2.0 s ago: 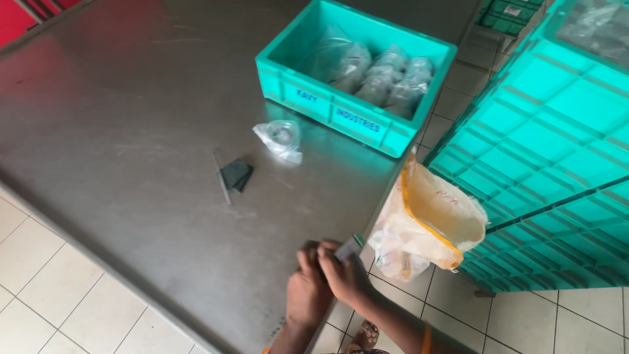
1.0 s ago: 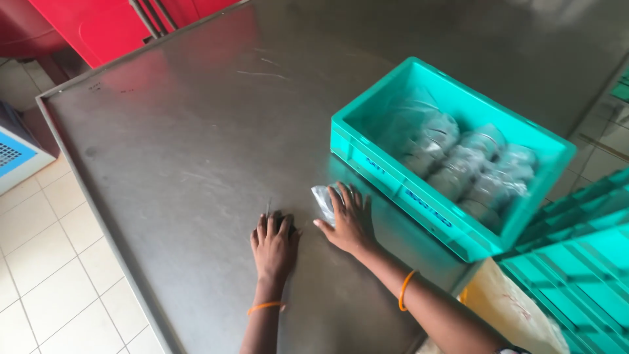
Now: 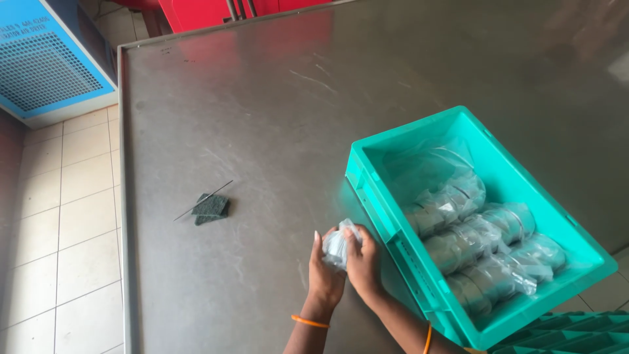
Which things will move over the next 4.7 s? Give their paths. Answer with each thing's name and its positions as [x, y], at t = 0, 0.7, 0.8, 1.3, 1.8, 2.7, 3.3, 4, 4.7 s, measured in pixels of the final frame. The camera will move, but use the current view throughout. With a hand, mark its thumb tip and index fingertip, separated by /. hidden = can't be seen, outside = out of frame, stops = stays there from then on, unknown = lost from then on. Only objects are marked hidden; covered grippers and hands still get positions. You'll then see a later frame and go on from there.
shiny metal ring: [337, 247] [285, 255] [277, 247] [282, 228] stops
shiny metal ring: hidden hidden hidden [420, 201] [354, 268] [280, 259] stops
shiny metal ring: hidden hidden hidden hidden hidden hidden [367, 264] [342, 281] [319, 240]
bunch of clear plastic bags: [339, 244] [474, 215] [467, 230] [431, 248] [362, 300] [465, 228] [370, 296] [359, 302] [457, 243]
left hand: [313, 236]/[337, 227] [294, 252]/[288, 247] [294, 249]/[285, 238] [330, 231]/[347, 210] [313, 274]/[339, 250] [298, 270]/[289, 247] [332, 259]/[357, 235] [314, 268]/[345, 249] [337, 243]/[326, 224]
right hand: [348, 230]/[345, 228] [448, 169]/[471, 179] [443, 191]/[462, 189] [447, 194]/[428, 187] [361, 277]/[364, 278] [449, 196]/[452, 191] [385, 266]/[374, 241] [351, 279]/[352, 266] [424, 215]/[430, 197]

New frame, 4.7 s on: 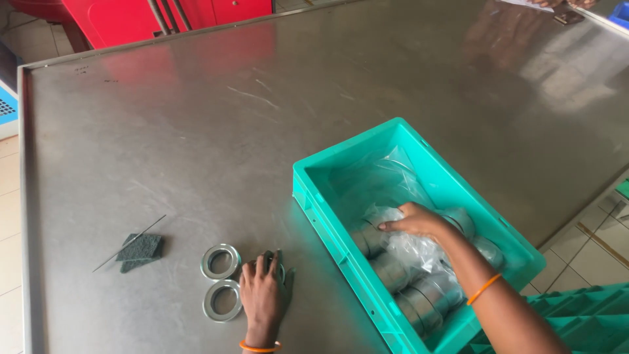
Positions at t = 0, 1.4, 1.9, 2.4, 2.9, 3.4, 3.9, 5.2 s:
shiny metal ring: [269, 271] [272, 256] stops
shiny metal ring: hidden [317, 305] [296, 302] [292, 279] [288, 271] stops
shiny metal ring: hidden hidden hidden hidden [393, 191] [308, 301] [296, 341] [285, 319]
bunch of clear plastic bags: [415, 246] [351, 342] [416, 244] [409, 240] [443, 229] outside outside [380, 276]
left hand: [291, 270]/[277, 251] [277, 303]/[317, 286] [309, 302]/[282, 277] [309, 283]/[293, 252] [351, 287]/[355, 259] [301, 323]/[289, 287] [260, 336]/[304, 304] [262, 312]/[284, 302]
right hand: [380, 229]/[384, 208] [316, 326]/[330, 310] [382, 221]/[389, 192] [385, 219]/[386, 213] [401, 207]/[397, 207] [322, 344]/[315, 302] outside/[301, 327] [365, 242]/[364, 208]

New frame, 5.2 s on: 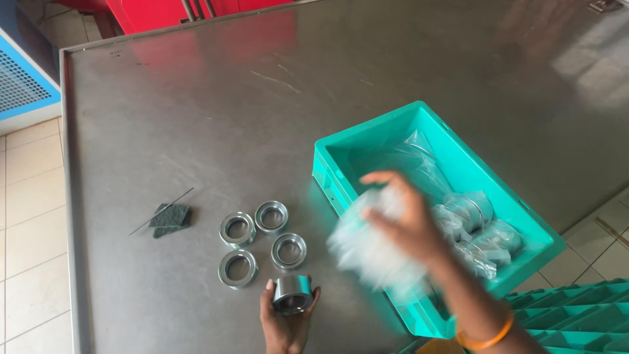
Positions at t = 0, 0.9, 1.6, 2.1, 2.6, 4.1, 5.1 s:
shiny metal ring: [292, 294] [311, 274] [308, 265] stops
shiny metal ring: hidden [411, 198] [293, 330] [296, 319] [293, 301] [254, 301] [254, 301]
shiny metal ring: hidden hidden hidden hidden hidden [324, 289] [303, 325]
bunch of clear plastic bags: [378, 248] [426, 226] outside [338, 350] [332, 318] [390, 319] [406, 303]
left hand: [268, 283]/[289, 276] [323, 287]/[317, 271] [263, 345]/[274, 308] [252, 313]/[296, 286] [266, 286]/[301, 273] [276, 285]/[314, 246] [277, 303]/[299, 300]
right hand: [364, 214]/[365, 183] [414, 190]/[411, 179] outside/[294, 327] [300, 332]/[303, 313] [314, 289]/[295, 277] [352, 270]/[338, 242] [378, 259]/[382, 243]

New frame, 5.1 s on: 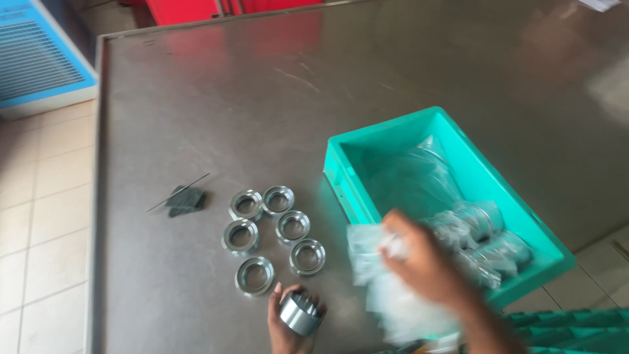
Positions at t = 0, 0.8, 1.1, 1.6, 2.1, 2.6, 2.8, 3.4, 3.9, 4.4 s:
shiny metal ring: [308, 257] [308, 257] [320, 258] [331, 245] [329, 224] stops
shiny metal ring: [300, 313] [299, 285] [299, 280] [302, 271] [305, 260] stops
shiny metal ring: hidden hidden hidden hidden hidden hidden [439, 248] [337, 256] [311, 324] [313, 290]
bunch of clear plastic bags: [403, 295] [464, 248] [455, 256] [461, 267] [462, 280] [472, 269] [474, 270] [403, 306] outside [360, 337]
left hand: [276, 289]/[298, 288] [312, 285]/[303, 279] [319, 278]/[312, 272] [330, 263]/[319, 239] [321, 256]/[315, 252] [309, 245]/[317, 238] [343, 237]/[351, 232] [305, 247]/[332, 228] [277, 296]/[314, 278] [268, 279]/[308, 262]
right hand: [379, 250]/[384, 234] [428, 241]/[416, 212] [412, 223]/[430, 219] [423, 245]/[450, 242] [436, 246]/[454, 233] [449, 235]/[468, 216] [454, 234]/[470, 215] [352, 259]/[357, 228] outside/[320, 326] [313, 314]/[333, 299]

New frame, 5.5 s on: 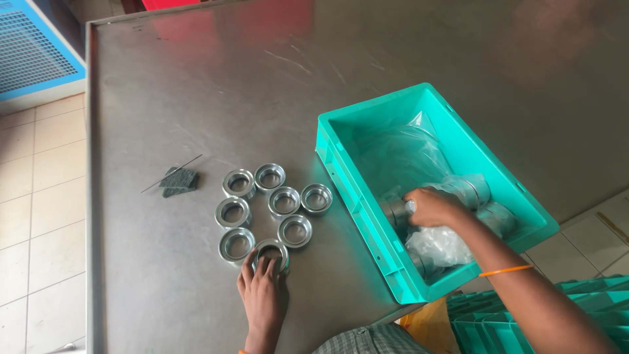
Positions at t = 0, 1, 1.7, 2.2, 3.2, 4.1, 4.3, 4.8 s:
shiny metal ring: [270, 257] [261, 237] stops
shiny metal ring: hidden [408, 200] [285, 303] [283, 300] [238, 268] stops
shiny metal ring: hidden hidden hidden hidden [413, 188] [292, 273] [293, 279] [303, 268]
bunch of clear plastic bags: [439, 245] [446, 251] [332, 348] [365, 297] [458, 245] [340, 315] [338, 322] [351, 313]
left hand: [281, 276]/[277, 258] [333, 276]/[340, 264] [254, 305]/[265, 273] [248, 292]/[282, 282] [291, 260]/[284, 243] [243, 273]/[275, 241] [237, 271]/[283, 245] [272, 255]/[309, 242]
right hand: [414, 221]/[404, 210] [423, 211]/[436, 177] [301, 313]/[294, 294] [357, 260]/[369, 226] [438, 189]/[437, 181] [306, 294]/[307, 273] [305, 305]/[315, 286] [317, 283]/[330, 273]

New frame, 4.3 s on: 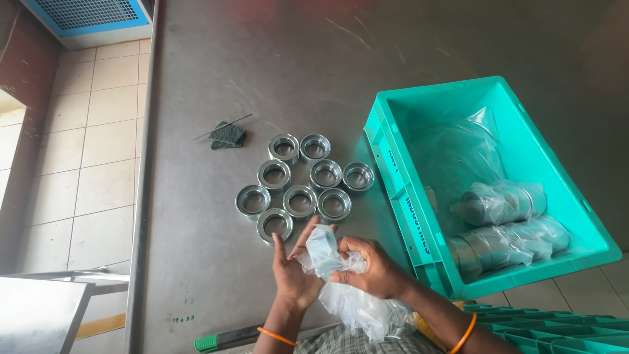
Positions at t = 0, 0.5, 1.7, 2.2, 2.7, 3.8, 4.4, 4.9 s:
shiny metal ring: [324, 252] [336, 244] [317, 238] [310, 233] stops
shiny metal ring: hidden hidden hidden [414, 203] [333, 255] [293, 265] [254, 266] [305, 276]
bunch of clear plastic bags: [362, 303] [375, 298] [449, 239] [454, 268] [377, 311] [352, 282] [458, 237] [417, 273]
left hand: [271, 233]/[319, 218] [304, 226]/[343, 221] [327, 257]/[337, 232] [335, 211]/[357, 185] [298, 249]/[339, 228] [264, 244]/[299, 232] [272, 275]/[268, 254] [377, 191]/[411, 153]
right hand: [332, 280]/[345, 264] [347, 261]/[363, 254] [431, 200]/[430, 196] [439, 200]/[428, 194] [338, 257]/[337, 257] [316, 240]/[335, 233] [483, 224]/[471, 196] [428, 227]/[418, 228]

